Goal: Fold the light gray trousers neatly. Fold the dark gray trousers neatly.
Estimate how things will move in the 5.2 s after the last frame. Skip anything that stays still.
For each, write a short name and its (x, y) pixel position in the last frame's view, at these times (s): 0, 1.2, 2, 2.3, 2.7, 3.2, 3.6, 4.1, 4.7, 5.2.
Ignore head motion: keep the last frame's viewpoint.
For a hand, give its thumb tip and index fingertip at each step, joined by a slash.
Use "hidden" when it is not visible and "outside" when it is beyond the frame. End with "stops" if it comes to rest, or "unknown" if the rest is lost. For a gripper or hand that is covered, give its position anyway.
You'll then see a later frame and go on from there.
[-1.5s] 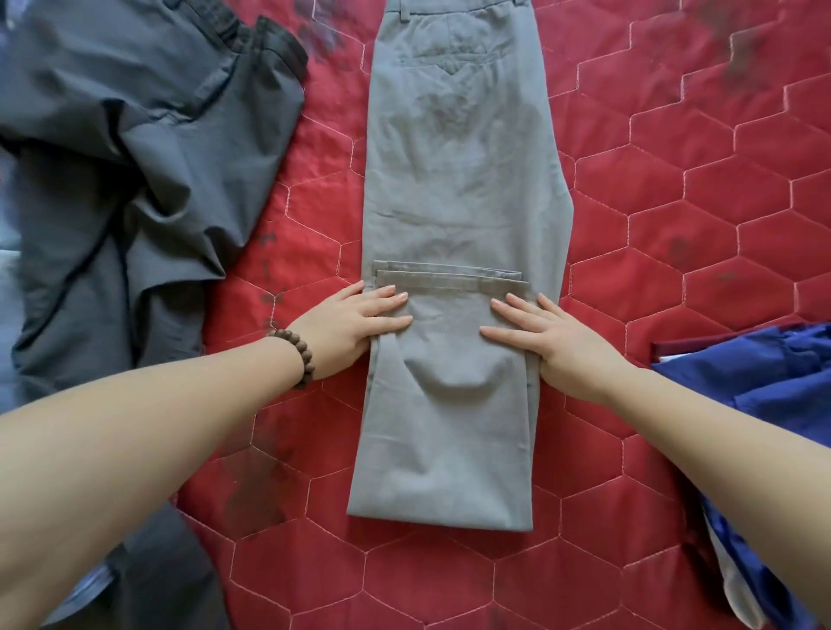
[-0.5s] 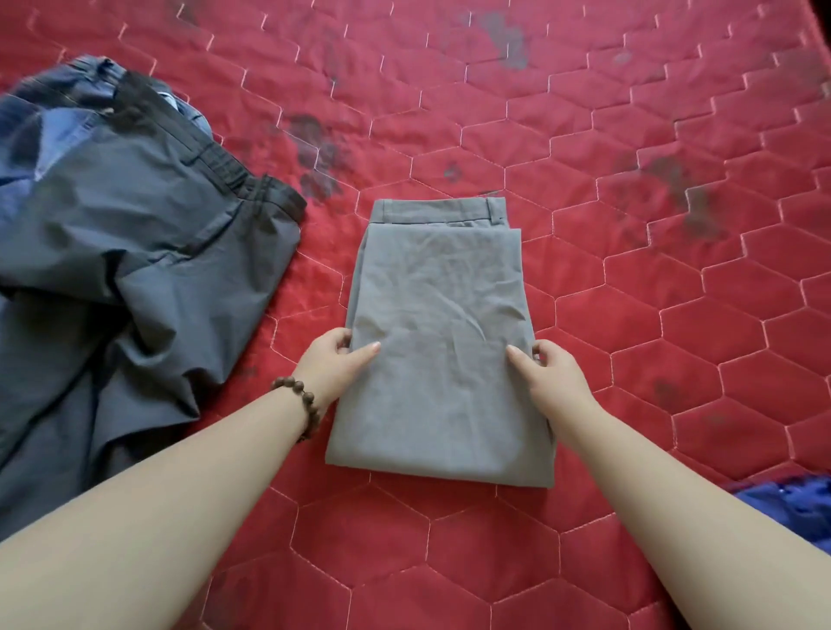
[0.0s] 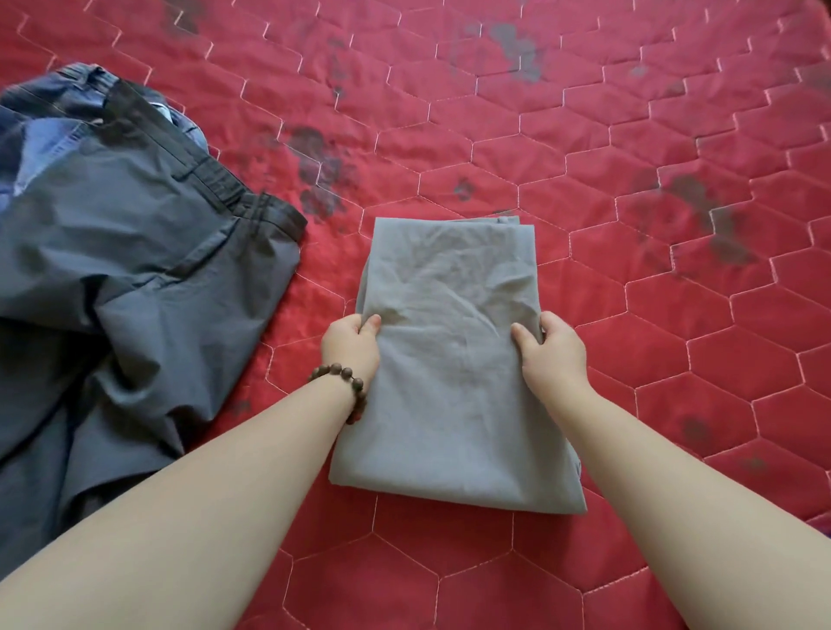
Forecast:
light gray trousers: (452, 357) (456, 368) (452, 350) (451, 347) (506, 359) (564, 371) stops
dark gray trousers: (130, 325) (130, 325) (130, 325) (130, 325) (130, 325) (130, 325) (130, 325) (130, 325) (203, 345) (213, 416)
left hand: (372, 314)/(364, 344) (449, 299)/(442, 247) (441, 436)/(435, 381) (413, 415)/(396, 361) (479, 427)/(460, 370) (522, 455)/(507, 395) (283, 560)/(246, 469) outside (58, 315)/(53, 240) (58, 475)/(107, 432)
right hand: (518, 324)/(528, 342) (459, 280)/(466, 240) (453, 429)/(459, 381) (491, 398)/(512, 361) (558, 412)/(571, 379) (615, 464)/(648, 423) (556, 546)/(586, 492) (169, 496)/(217, 434) (152, 380)/(157, 313) (166, 509)/(160, 449)

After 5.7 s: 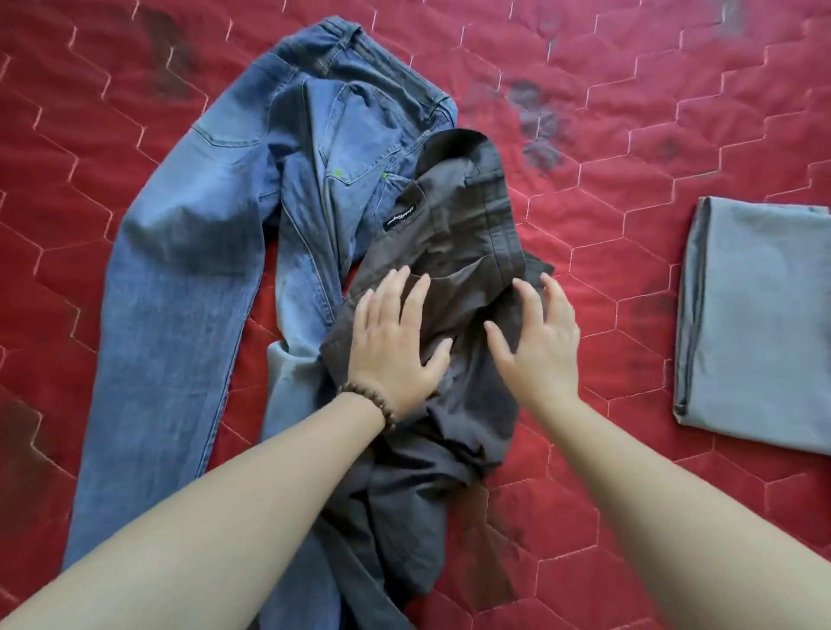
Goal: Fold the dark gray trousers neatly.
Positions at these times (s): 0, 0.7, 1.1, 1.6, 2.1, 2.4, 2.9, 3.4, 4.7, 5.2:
dark gray trousers: (435, 383) (457, 360) (669, 215) hidden hidden hidden hidden hidden hidden hidden
left hand: (447, 339)/(419, 278) (436, 220)/(438, 221) unknown
right hand: (490, 324)/(519, 284) (546, 295)/(565, 300) outside unknown

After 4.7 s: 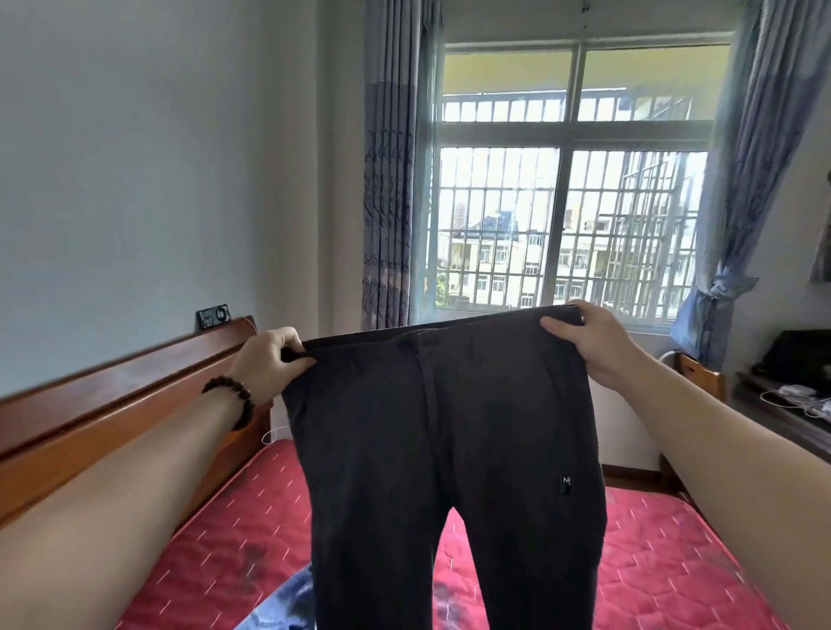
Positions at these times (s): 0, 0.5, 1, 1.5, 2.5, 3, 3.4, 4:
dark gray trousers: (448, 474) (453, 496) (453, 519) (482, 468) (515, 460) (510, 469) (538, 473) (591, 529)
left hand: (312, 363)/(299, 362) (382, 355)/(386, 367) (467, 375)/(465, 376) (471, 327)/(448, 306) (505, 325)/(502, 328) (501, 338)/(499, 338) (522, 341)/(519, 344) (533, 339)/(499, 306)
right hand: (540, 322)/(545, 319) (515, 351)/(520, 364) (484, 342)/(440, 375) (489, 331)/(504, 329) (504, 315)/(506, 305) (509, 328)/(525, 318) (535, 346)/(538, 314) (650, 389)/(628, 370)

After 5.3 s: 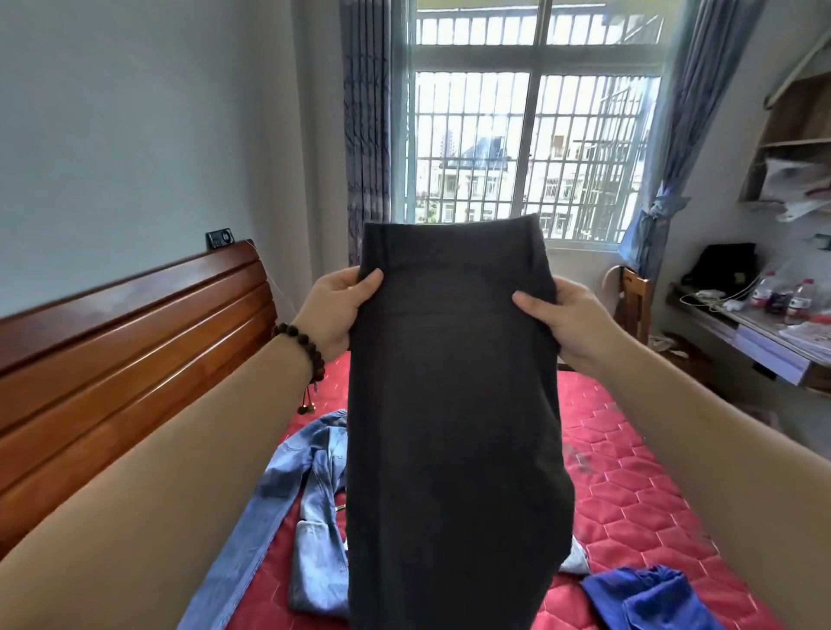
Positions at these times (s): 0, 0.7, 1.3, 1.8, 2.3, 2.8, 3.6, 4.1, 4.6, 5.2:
dark gray trousers: (457, 448) (444, 451) (418, 457) (426, 507) (426, 495) (426, 506) (422, 538) (415, 552) (415, 543) (423, 540)
left hand: (381, 275)/(394, 277) (404, 377)/(406, 371) (399, 405)/(400, 402) (397, 466)/(388, 473) (401, 449)/(394, 443) (419, 477)/(416, 462) (415, 580)/(412, 558) outside/(405, 626) outside (431, 547)/(421, 523)
right hand: (512, 297)/(509, 284) (466, 386)/(466, 373) (444, 412)/(444, 409) (443, 462)/(455, 468) (442, 449)/(451, 449) (430, 478)/(436, 465) (423, 587)/(426, 565) outside outside (439, 549)/(439, 535)

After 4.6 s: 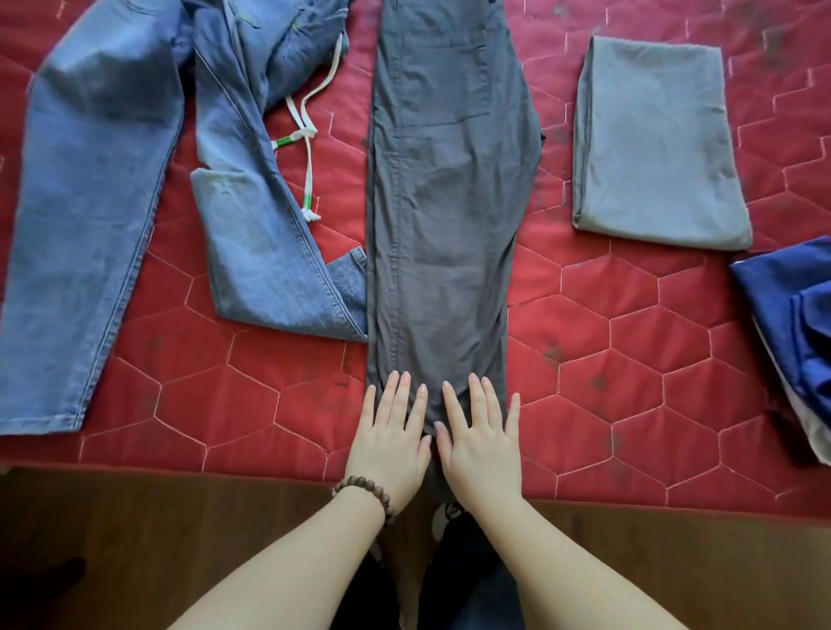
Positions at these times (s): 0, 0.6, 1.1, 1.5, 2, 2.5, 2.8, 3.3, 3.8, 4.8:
dark gray trousers: (444, 214) (453, 204) (449, 175) (445, 162) (449, 163) (451, 162) (448, 162) (450, 157) (453, 148) (448, 182)
left hand: (424, 447)/(414, 397) (468, 216)/(449, 173) (461, 151)/(446, 123) (460, 156)/(445, 127) (459, 157)/(444, 128) (458, 156)/(446, 127) (445, 142)/(432, 119) (452, 132)/(449, 99) (447, 58)/(437, 24) (414, 153)/(402, 121)
right hand: (443, 426)/(452, 392) (484, 220)/(480, 195) (511, 153)/(517, 145) (512, 160)/(506, 139) (546, 111)/(543, 111) (542, 125)/(541, 128) (519, 111)/(524, 117) (468, 118)/(466, 94) (454, 51)/(465, 21) (493, 150)/(510, 121)

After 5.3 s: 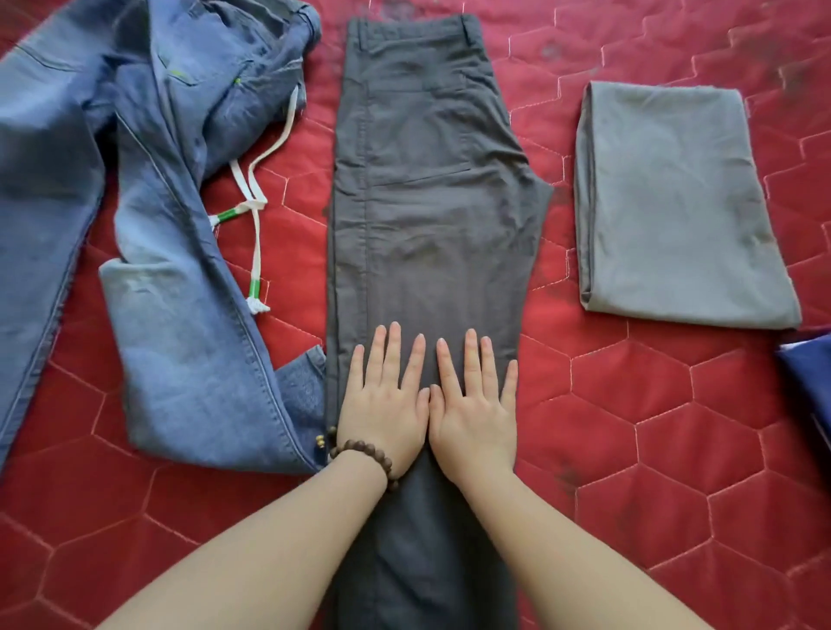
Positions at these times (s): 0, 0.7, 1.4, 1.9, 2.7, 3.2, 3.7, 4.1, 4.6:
dark gray trousers: (426, 299) (422, 370) (416, 390) (422, 380) (425, 322) (422, 289) (420, 268) (420, 262) (422, 246)
left hand: (423, 382)/(411, 332) outside/(375, 591) (325, 603)/(315, 620) (332, 610)/outside (356, 316)/(345, 317) (347, 254)/(343, 286) (336, 219)/(316, 201) (417, 229)/(403, 184) (418, 234)/(402, 189)
right hand: (438, 388)/(447, 346) outside/(454, 569) (480, 607)/(480, 622) (482, 602)/outside (502, 334)/(496, 344) (513, 261)/(510, 278) (511, 225)/(541, 206) (425, 219)/(440, 179) (424, 218)/(441, 178)

